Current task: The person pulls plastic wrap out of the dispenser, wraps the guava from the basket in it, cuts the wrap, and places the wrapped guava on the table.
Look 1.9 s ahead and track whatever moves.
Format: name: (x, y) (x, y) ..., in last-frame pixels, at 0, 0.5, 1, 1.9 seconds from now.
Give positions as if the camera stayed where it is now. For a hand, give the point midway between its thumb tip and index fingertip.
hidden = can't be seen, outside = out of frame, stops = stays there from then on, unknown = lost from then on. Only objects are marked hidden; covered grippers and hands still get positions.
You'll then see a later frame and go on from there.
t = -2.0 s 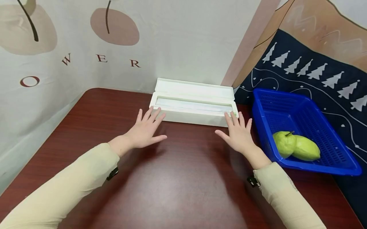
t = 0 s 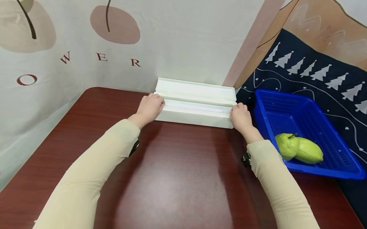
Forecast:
left hand: (157, 104) (157, 101) (156, 96) (157, 93)
right hand: (229, 111) (228, 110) (229, 104) (228, 101)

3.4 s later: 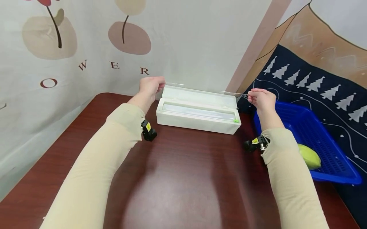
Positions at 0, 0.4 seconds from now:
left hand: (158, 82) (158, 71)
right hand: (246, 91) (252, 82)

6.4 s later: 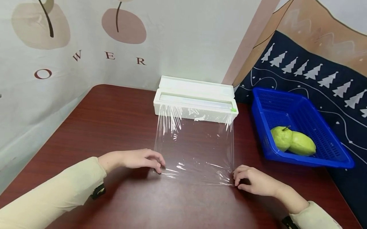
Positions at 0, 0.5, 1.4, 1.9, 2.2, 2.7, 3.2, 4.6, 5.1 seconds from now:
green guava: (282, 138) (282, 138) (282, 138) (280, 136) (280, 136) (281, 136) (286, 134) (265, 123) (228, 130)
left hand: (156, 168) (159, 145) (161, 157) unknown
right hand: (231, 188) (230, 180) (278, 124) (275, 128) (274, 131) (275, 135) (285, 129) (270, 118) (231, 126)

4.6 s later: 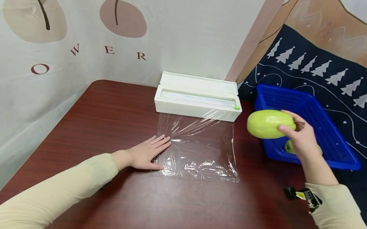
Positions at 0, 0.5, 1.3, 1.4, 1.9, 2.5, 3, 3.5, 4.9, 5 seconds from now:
green guava: (271, 124) (232, 131) (205, 136) (202, 136) (194, 142) (199, 144) stops
right hand: (276, 118) (235, 126) (205, 131) (202, 132) (193, 138) (202, 143) (207, 145) (210, 141) (228, 180) (229, 180)

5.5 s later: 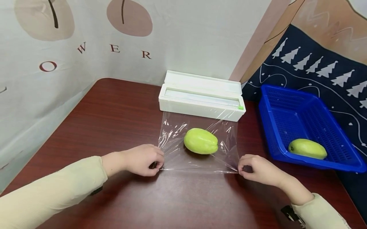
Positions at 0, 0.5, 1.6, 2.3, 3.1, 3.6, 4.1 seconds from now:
clear plastic wrap sheet: (198, 144) (199, 140) (200, 126) (200, 123) (197, 123) (201, 121) (202, 120)
green guava: (201, 141) (202, 140) (205, 125) stops
left hand: (151, 169) (151, 155) (160, 114) (163, 106) (173, 108) (193, 122) (195, 122)
right hand: (236, 174) (239, 164) (237, 122) (234, 117) (203, 126) (207, 126) (208, 124)

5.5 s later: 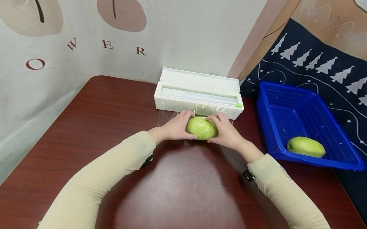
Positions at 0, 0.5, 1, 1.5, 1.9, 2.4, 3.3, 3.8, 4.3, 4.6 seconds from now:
green guava: (202, 128) (204, 128) (203, 125) (203, 124) (203, 122) (204, 122) (203, 119) stops
left hand: (191, 127) (194, 126) (192, 120) (192, 117) (192, 116) (194, 121) (193, 116) stops
right hand: (202, 131) (203, 130) (204, 126) (204, 123) (204, 124) (205, 124) (206, 121) stops

